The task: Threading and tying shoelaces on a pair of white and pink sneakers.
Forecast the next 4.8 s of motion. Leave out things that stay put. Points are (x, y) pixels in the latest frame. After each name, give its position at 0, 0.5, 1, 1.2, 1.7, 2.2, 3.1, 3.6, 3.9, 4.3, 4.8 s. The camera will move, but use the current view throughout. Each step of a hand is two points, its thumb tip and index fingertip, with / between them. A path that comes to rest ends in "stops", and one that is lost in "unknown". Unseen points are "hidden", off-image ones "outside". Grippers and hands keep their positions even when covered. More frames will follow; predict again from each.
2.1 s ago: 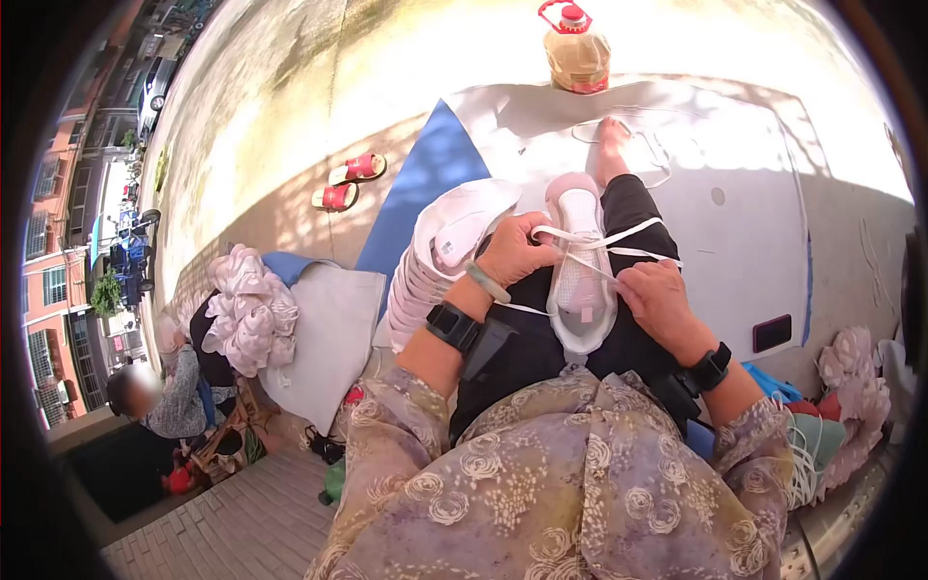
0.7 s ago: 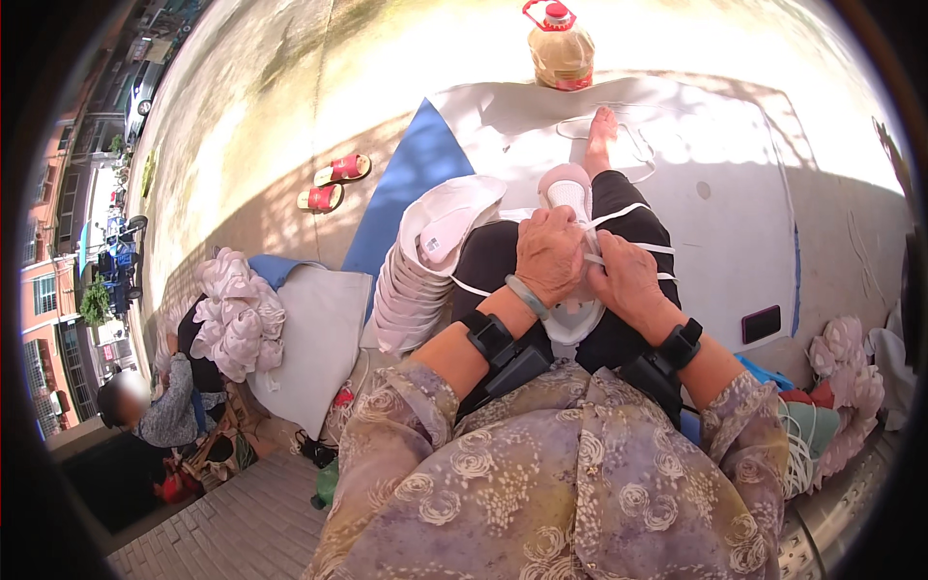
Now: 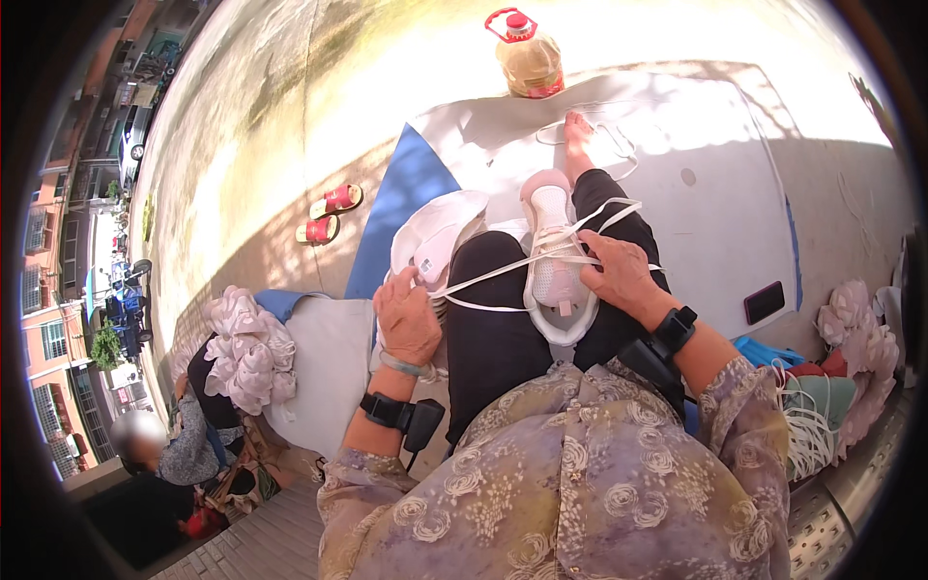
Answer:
left hand: (424, 304)/(422, 301) (435, 306)/(430, 297) (531, 271)/(529, 263) (532, 269)/(528, 263) (516, 279)/(509, 279) (453, 305)/(447, 308) (460, 248)/(466, 245) (446, 289)/(451, 287) (438, 300)/(440, 297) (314, 340)/(313, 338) (447, 307)/(449, 324)
right hand: (589, 270)/(585, 246) (584, 271)/(584, 246) (579, 242)/(591, 227) (571, 235)/(584, 230) (569, 233)/(579, 237) (578, 231)/(582, 239) (588, 281)/(596, 277) (613, 256)/(616, 257) (632, 260)/(632, 262) (784, 275)/(783, 269) (679, 272)/(674, 288)

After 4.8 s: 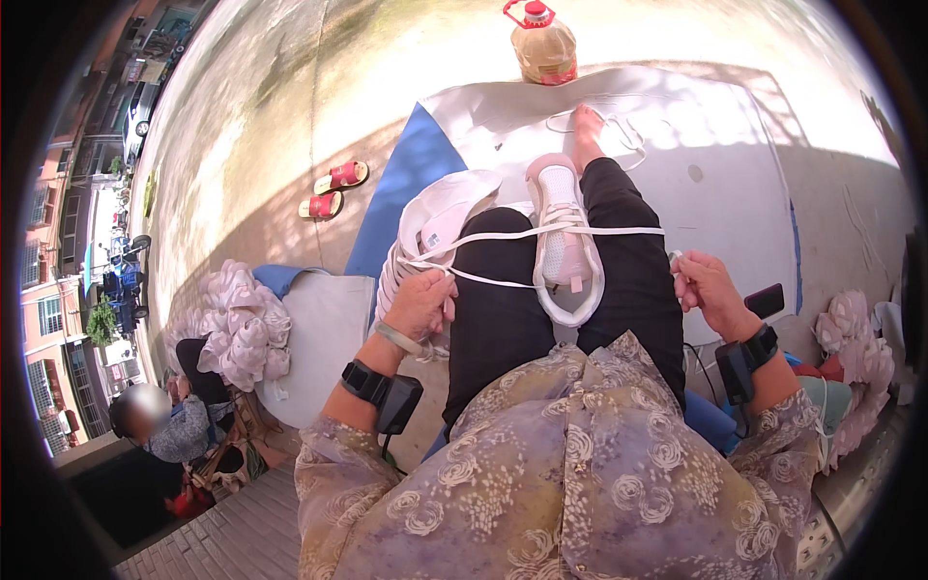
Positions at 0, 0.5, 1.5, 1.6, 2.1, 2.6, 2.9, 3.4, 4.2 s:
left hand: (450, 279)/(450, 297) (541, 227)/(537, 245) (531, 228)/(531, 240) (534, 229)/(533, 239) (556, 223)/(545, 226) (550, 252)/(542, 237) (546, 248)/(541, 236) (607, 258)/(606, 255) (550, 250)/(551, 241)
right hand: (683, 258)/(678, 274) (590, 222)/(592, 228) (591, 233)/(603, 235) (589, 239)/(603, 236) (599, 257)/(610, 244) (560, 241)/(556, 235) (562, 236)/(562, 236) (629, 260)/(633, 263) (594, 252)/(589, 242)

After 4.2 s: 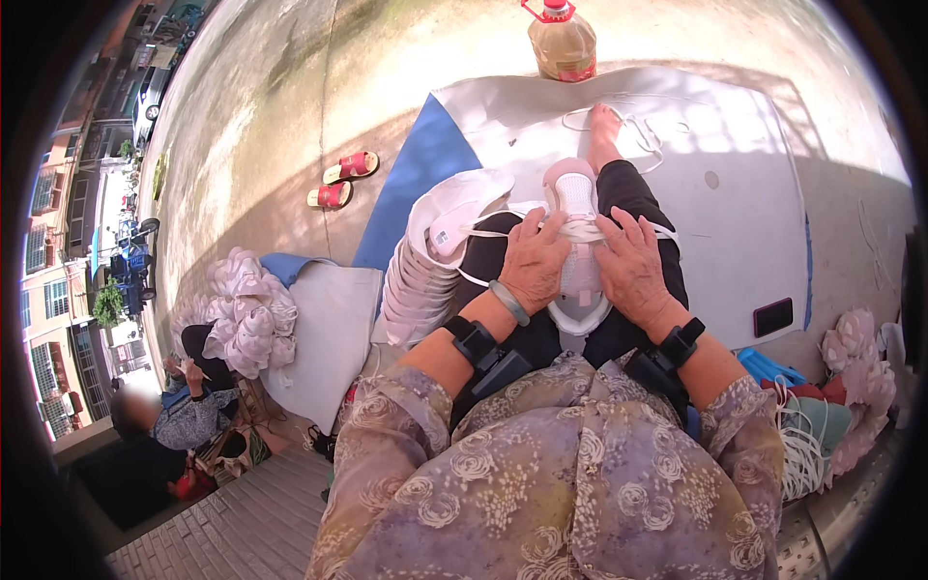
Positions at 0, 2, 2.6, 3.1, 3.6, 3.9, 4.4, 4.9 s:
white shoelace: (580, 232) (575, 226) (578, 234) (578, 236) (581, 237) (575, 235) (593, 238) (599, 236)
left hand: (562, 257)/(563, 248) (569, 247)/(569, 233) (533, 243)/(528, 226) (530, 222)/(536, 211) (558, 257)/(555, 230) (540, 254)/(536, 235) (587, 249)/(584, 245) (595, 246)/(590, 245)
right hand: (606, 262)/(602, 252) (588, 248)/(589, 238) (784, 306)/(781, 308) (658, 266)/(660, 247) (693, 286)/(693, 281) (634, 284)/(646, 251) (598, 267)/(609, 246) (606, 262)/(608, 234)

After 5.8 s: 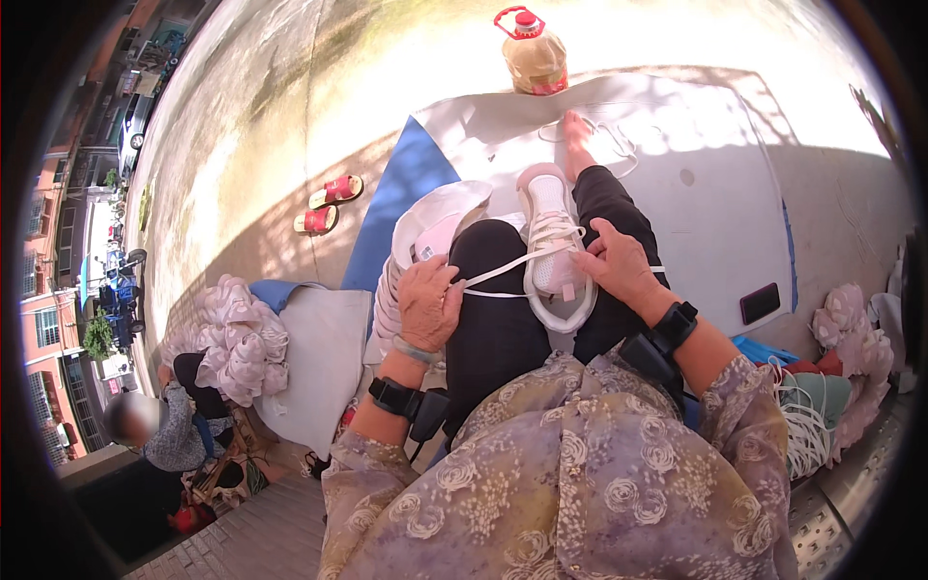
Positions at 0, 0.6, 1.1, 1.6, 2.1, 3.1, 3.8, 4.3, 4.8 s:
left hand: (458, 289)/(452, 276) (523, 307)/(519, 306) (501, 263)/(502, 264) (434, 265)/(439, 258) (444, 272)/(448, 255) (551, 289)/(550, 280) (553, 292)/(547, 290) (552, 298)/(548, 293) (550, 300)/(548, 296)
right hand: (580, 260)/(594, 229) (573, 249)/(580, 238) (598, 254)/(605, 254) (616, 243)/(616, 238) (514, 215)/(505, 234) (788, 75)/(772, 60) (590, 250)/(587, 245) (579, 248)/(576, 244) (579, 249)/(580, 246)

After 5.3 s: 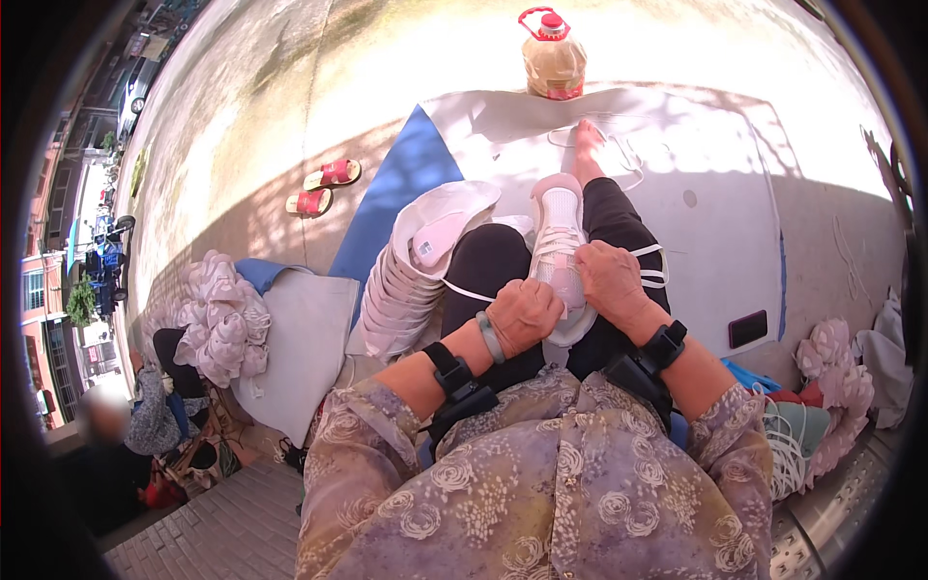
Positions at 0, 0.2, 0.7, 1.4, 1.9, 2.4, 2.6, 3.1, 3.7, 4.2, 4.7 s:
left hand: (549, 314)/(548, 309) (549, 316)/(548, 311) (549, 320)/(545, 316) (548, 296)/(554, 283) (548, 266)/(548, 259) (550, 271)/(552, 259) (549, 270)/(551, 258) (546, 267)/(545, 264) (393, 263)/(389, 267) (523, 267)/(524, 261) (392, 285)/(392, 285)
right hand: (583, 262)/(583, 262) (581, 261)/(581, 262) (571, 265)/(574, 267) (576, 269)/(582, 261) (579, 270)/(579, 267) (575, 260)/(577, 261) (570, 260)/(573, 261) (559, 259)/(560, 255) (601, 240)/(600, 228) (605, 241)/(604, 231) (624, 287)/(630, 290)

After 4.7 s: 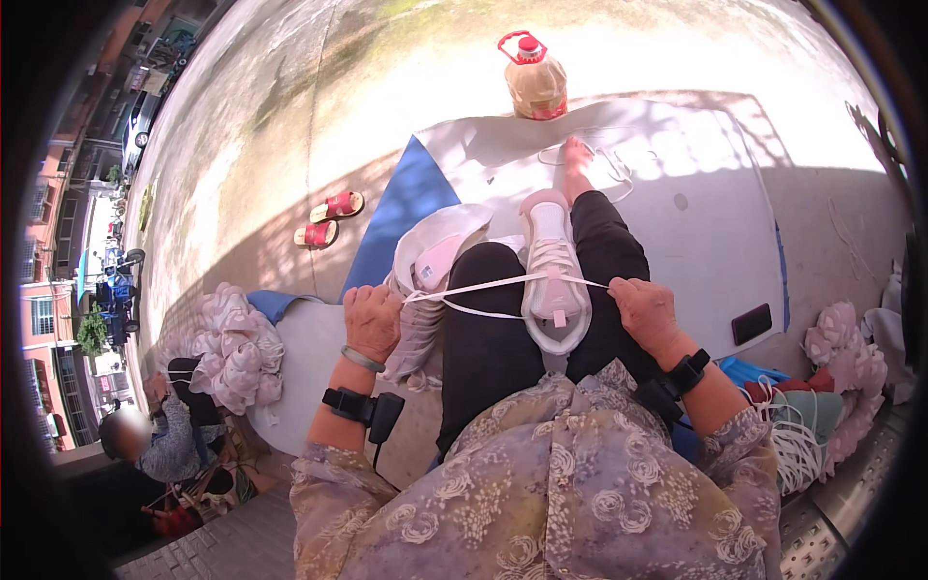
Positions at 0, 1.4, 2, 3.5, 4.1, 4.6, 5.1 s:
left hand: (396, 307)/(396, 307) (319, 321)/(318, 322) (490, 326)/(491, 336) (517, 280)/(516, 288) (525, 274)/(524, 282) (539, 273)/(522, 266) (536, 295)/(526, 283)
right hand: (614, 292)/(620, 294) (704, 299)/(703, 296) (643, 315)/(640, 326) (573, 273)/(582, 274) (578, 298)/(600, 290) (589, 296)/(606, 289) (549, 288)/(550, 283)

